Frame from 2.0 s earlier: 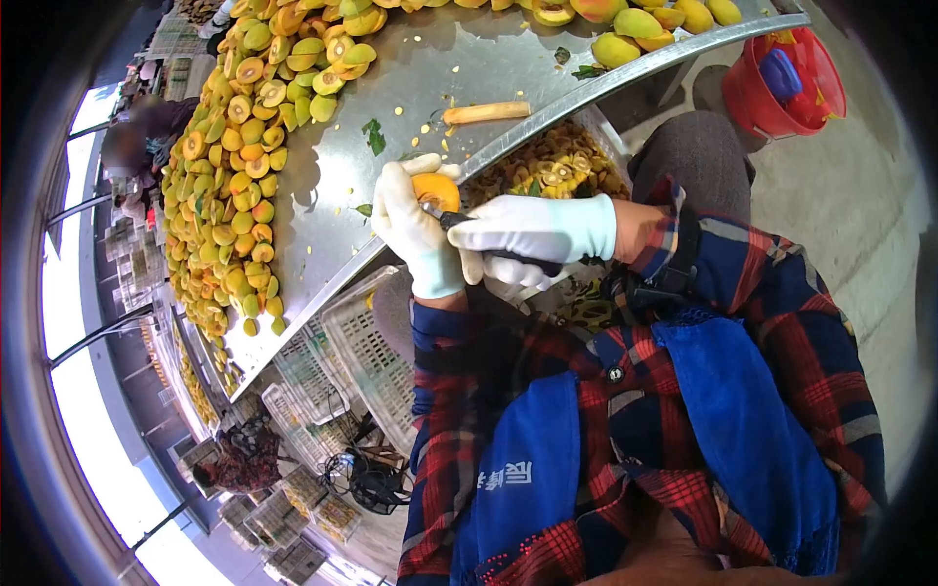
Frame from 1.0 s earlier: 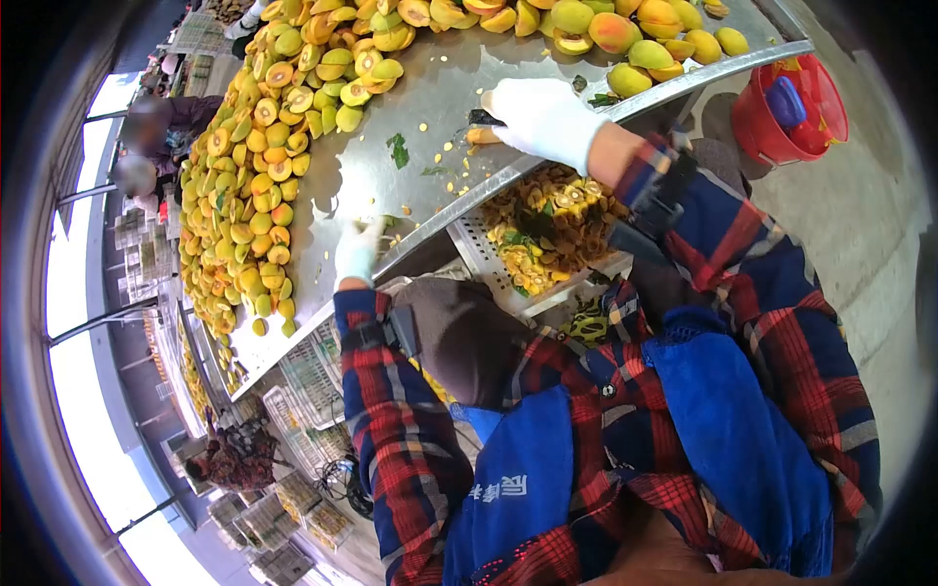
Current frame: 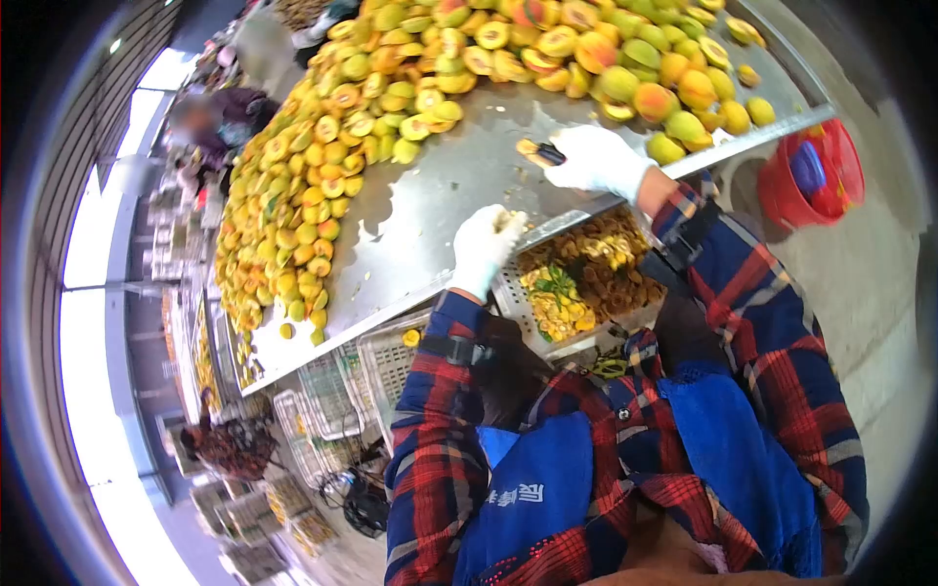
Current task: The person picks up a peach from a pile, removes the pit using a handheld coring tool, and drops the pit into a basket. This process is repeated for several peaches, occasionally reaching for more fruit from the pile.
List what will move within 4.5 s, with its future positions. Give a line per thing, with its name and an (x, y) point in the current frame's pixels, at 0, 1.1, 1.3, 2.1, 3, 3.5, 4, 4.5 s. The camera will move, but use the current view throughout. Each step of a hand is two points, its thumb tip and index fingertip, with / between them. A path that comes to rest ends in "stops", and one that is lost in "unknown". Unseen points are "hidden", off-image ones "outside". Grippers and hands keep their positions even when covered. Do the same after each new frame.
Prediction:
black-handled coring tool: (551, 152) (558, 161) (570, 165) (583, 161) (559, 144) (569, 134) (576, 137) (587, 139)
wooden-handled tool: (533, 152) (557, 181) (557, 181) (557, 181) (557, 181) (584, 176) (612, 172) (640, 168)
bunch of peach halves: hidden (317, 158) (322, 163) (380, 215) (394, 117) (447, 88) (472, 12) (498, 127)
left hand: (525, 219)/(508, 234) (261, 149)/(264, 160) (283, 150)/(279, 149) (340, 184)/(343, 184) (350, 73)/(371, 75) (422, 16)/(412, 27) outside (469, 96)/(468, 84)
right hand: (553, 175)/(566, 170) (557, 170)/(546, 147) (574, 174)/(560, 150) (583, 175)/(575, 151) (551, 157)/(548, 136) (558, 145)/(561, 124) (564, 147)/(561, 127) (568, 144)/(576, 134)

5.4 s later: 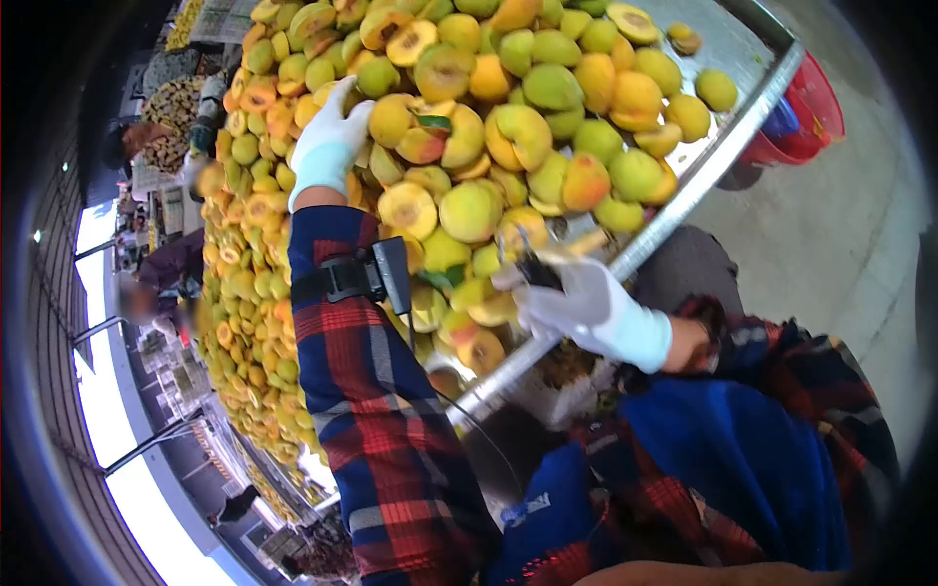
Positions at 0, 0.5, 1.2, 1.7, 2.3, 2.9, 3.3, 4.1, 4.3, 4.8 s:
black-handled coring tool: (538, 272) (545, 340) (509, 438) (494, 433) (480, 456) (501, 474) (507, 472) (517, 441) (523, 442) (558, 390)
yellow-orange peach half: hidden (376, 242) (459, 425) (464, 439) (456, 445) (473, 453) (474, 462) (484, 430) (495, 439) (408, 494)
left hand: (369, 99)/(354, 81) (398, 241)/(355, 211) (428, 440)/(439, 413) (422, 449)/(445, 422) (422, 462)/(432, 434) (425, 456)/(461, 435) (442, 483)/(444, 442) (447, 442)/(457, 413) (469, 444)/(469, 418) (382, 497)/(389, 482)
right hand: (523, 301)/(509, 286) (546, 364)/(542, 327) (512, 459)/(512, 426) (500, 452)/(508, 423) (485, 468)/(507, 473) (509, 496)/(533, 490) (520, 492)/(543, 488) (523, 462)/(536, 440) (534, 461)/(552, 444) (578, 398)/(581, 377)

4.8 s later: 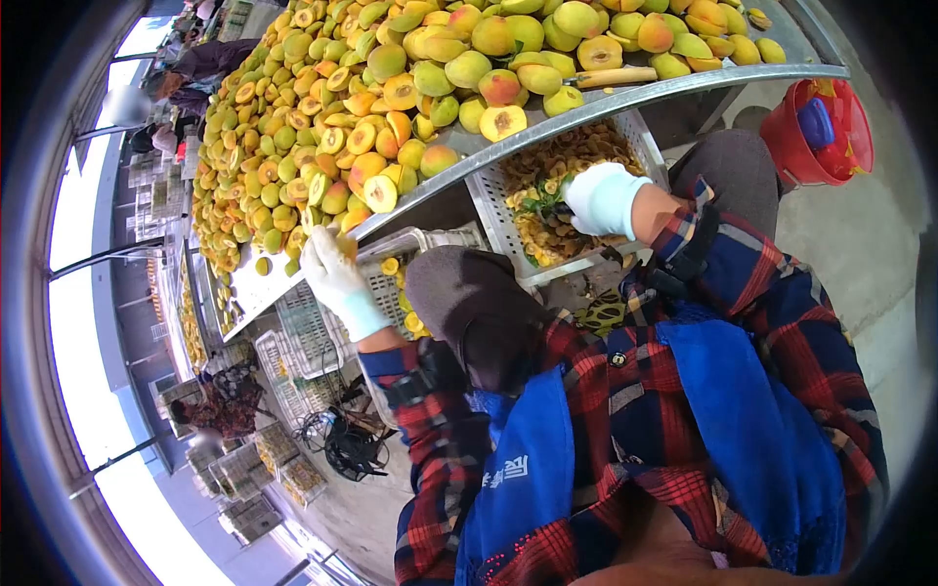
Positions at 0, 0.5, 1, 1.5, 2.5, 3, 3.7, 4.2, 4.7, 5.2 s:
black-handled coring tool: (560, 209) (495, 185) (480, 205) (488, 215) (514, 220) (490, 193) (538, 227) (553, 206) (496, 191) (496, 189)
pale yellow-green peach half: (380, 193) (407, 174) (451, 189) (447, 174) (487, 222) (461, 172) (380, 228) hidden hidden hidden
yellow peach half: hidden hidden hidden hidden hidden hidden (399, 178) (406, 173) (393, 176) (459, 179)
left hand: (316, 228)/(332, 224) (411, 158)/(389, 153) (405, 178)/(432, 165) (384, 172)/(427, 139) (458, 171)/(494, 198) (423, 171)/(433, 149) (344, 214)/(359, 204) (413, 158)/(381, 168) (356, 169)/(389, 153) (406, 170)/(448, 143)
right hand: (577, 225)/(588, 207) (500, 205)/(514, 186) (483, 227)/(490, 206) (485, 234)/(507, 238) (532, 228)/(537, 209) (488, 211)/(508, 243) (552, 246)/(558, 231) (565, 221)/(578, 211) (504, 214)/(513, 189) (503, 209)/(511, 184)

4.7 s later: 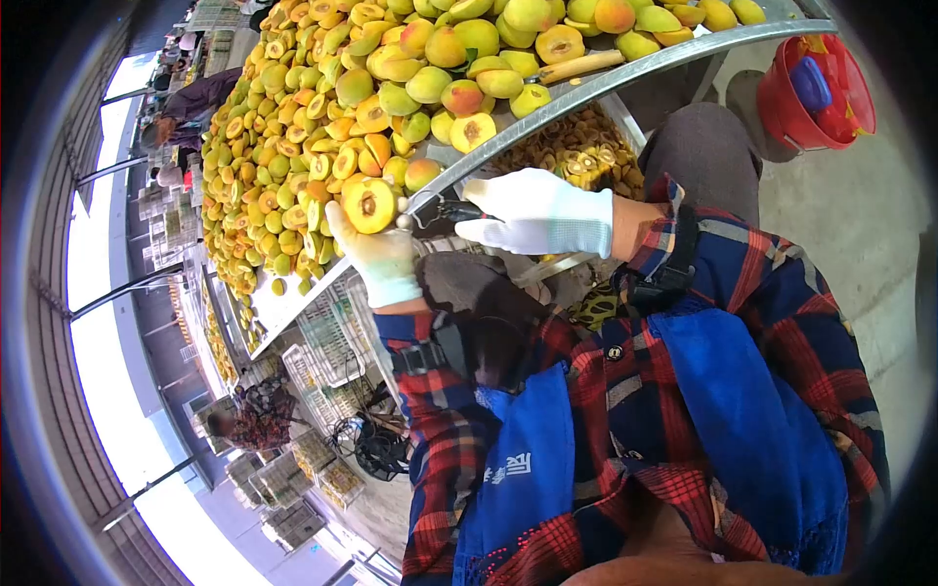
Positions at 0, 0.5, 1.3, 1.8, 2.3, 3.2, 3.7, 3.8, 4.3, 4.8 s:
black-handled coring tool: (460, 211) (461, 209) (454, 207) (462, 227) (454, 235) (544, 240) (524, 220) (528, 227) (518, 232) (476, 218)
yellow peach half: (369, 205) (425, 204) (419, 198) (433, 208) (426, 211) (358, 268) hidden hidden hidden hidden
golden peach half: hidden hidden hidden hidden hidden (358, 223) (358, 223) (359, 222) (385, 227) (443, 205)
left hand: (333, 205)/(363, 184) (371, 206)/(409, 170) (373, 214)/(386, 175) (378, 191)/(427, 182) (364, 214)/(399, 191) (314, 264)/(340, 250) (363, 228)/(341, 238) (349, 224)/(333, 239) (345, 228)/(392, 199) (423, 206)/(428, 188)
right hand: (468, 234)/(479, 205) (469, 228)/(476, 201) (452, 232)/(478, 247) (456, 248)/(487, 268) (446, 253)/(477, 275) (515, 210)/(511, 240) (498, 184)/(489, 214) (499, 195)/(493, 226) (484, 192)/(478, 222) (478, 234)/(491, 229)

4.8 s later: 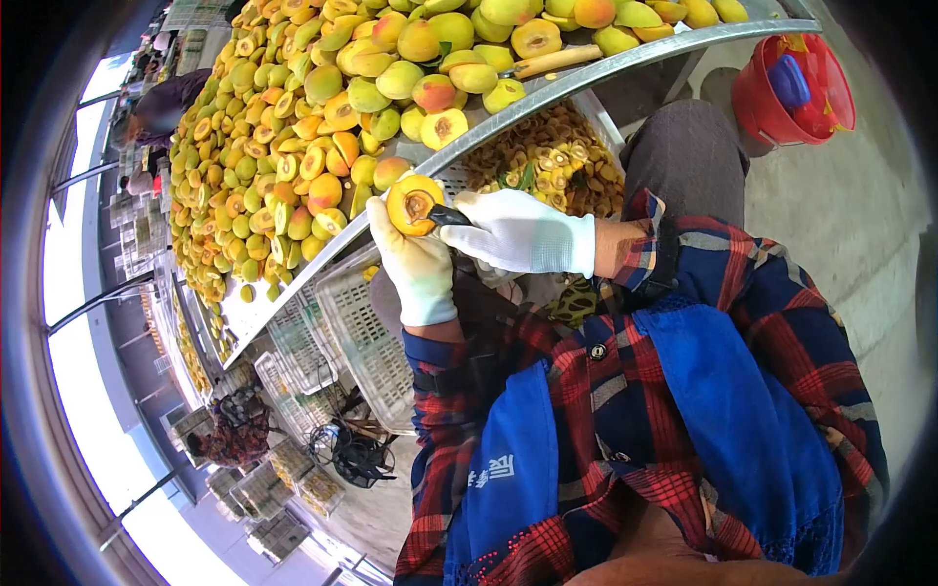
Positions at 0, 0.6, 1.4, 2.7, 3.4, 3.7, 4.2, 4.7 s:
black-handled coring tool: (448, 217) (445, 228) (441, 241) (495, 199) (440, 202) (444, 200) (443, 185) (446, 168)
golden peach half: (415, 204) (419, 225) (417, 228) hidden hidden hidden hidden hidden
red-blushed peach half: (391, 173) (391, 173) (391, 173) (393, 169) (383, 195) (383, 204) (381, 206) (431, 205)
left hand: (393, 206)/(398, 187) (375, 208)/(415, 193) (362, 216)/(410, 187) (395, 160)/(367, 166) (339, 209)/(367, 159) (343, 209)/(364, 173) (348, 207)/(365, 178) (381, 193)/(405, 168)
right hand: (451, 233)/(465, 228) (450, 240)/(482, 271) (445, 243)/(470, 287) (503, 219)/(518, 198) (454, 228)/(443, 194) (447, 229)/(445, 199) (436, 209)/(447, 220) (443, 197)/(447, 155)

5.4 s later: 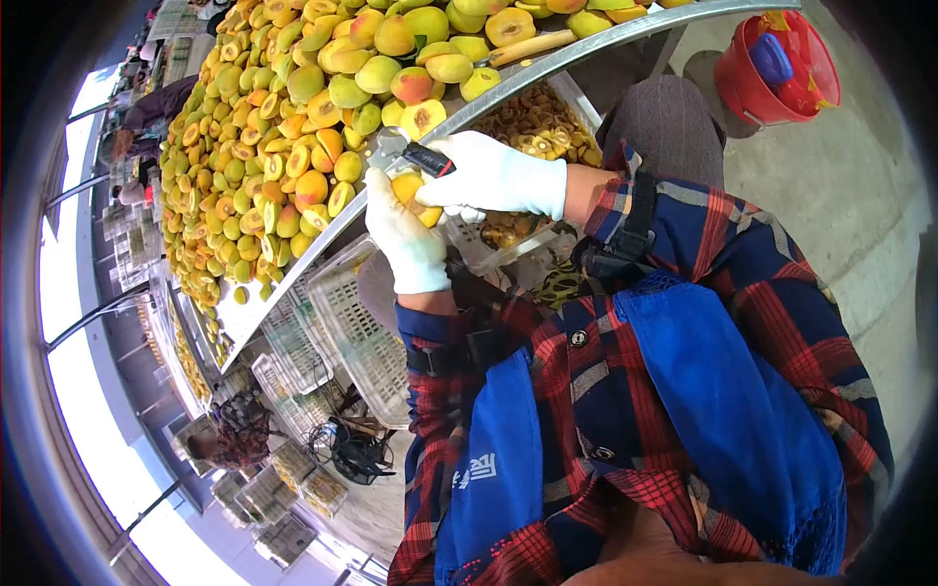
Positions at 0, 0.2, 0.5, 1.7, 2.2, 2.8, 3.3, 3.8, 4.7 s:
black-handled coring tool: (428, 160) (436, 193) (438, 161) (443, 200) (429, 190) (426, 203) (428, 197) (421, 222) (483, 205)
red-blushed peach half: (415, 196) (399, 188) (397, 196) (380, 199) (393, 186) (393, 193) (397, 187) (402, 209) hidden
left hand: (371, 173)/(406, 166) (351, 184)/(387, 160) (346, 189)/(378, 166) (332, 190)/(365, 171) (337, 196)/(371, 155) (356, 180)/(384, 170) (370, 184)/(376, 168) (342, 185)/(397, 176) (313, 208)/(294, 214)
right hand: (422, 202)/(430, 197) (432, 205)/(426, 173) (427, 182)/(423, 147) (436, 227)/(449, 207) (428, 218)/(444, 197) (427, 231)/(459, 259) (430, 216)/(463, 250) (426, 235)/(466, 265) (453, 175)/(448, 192)

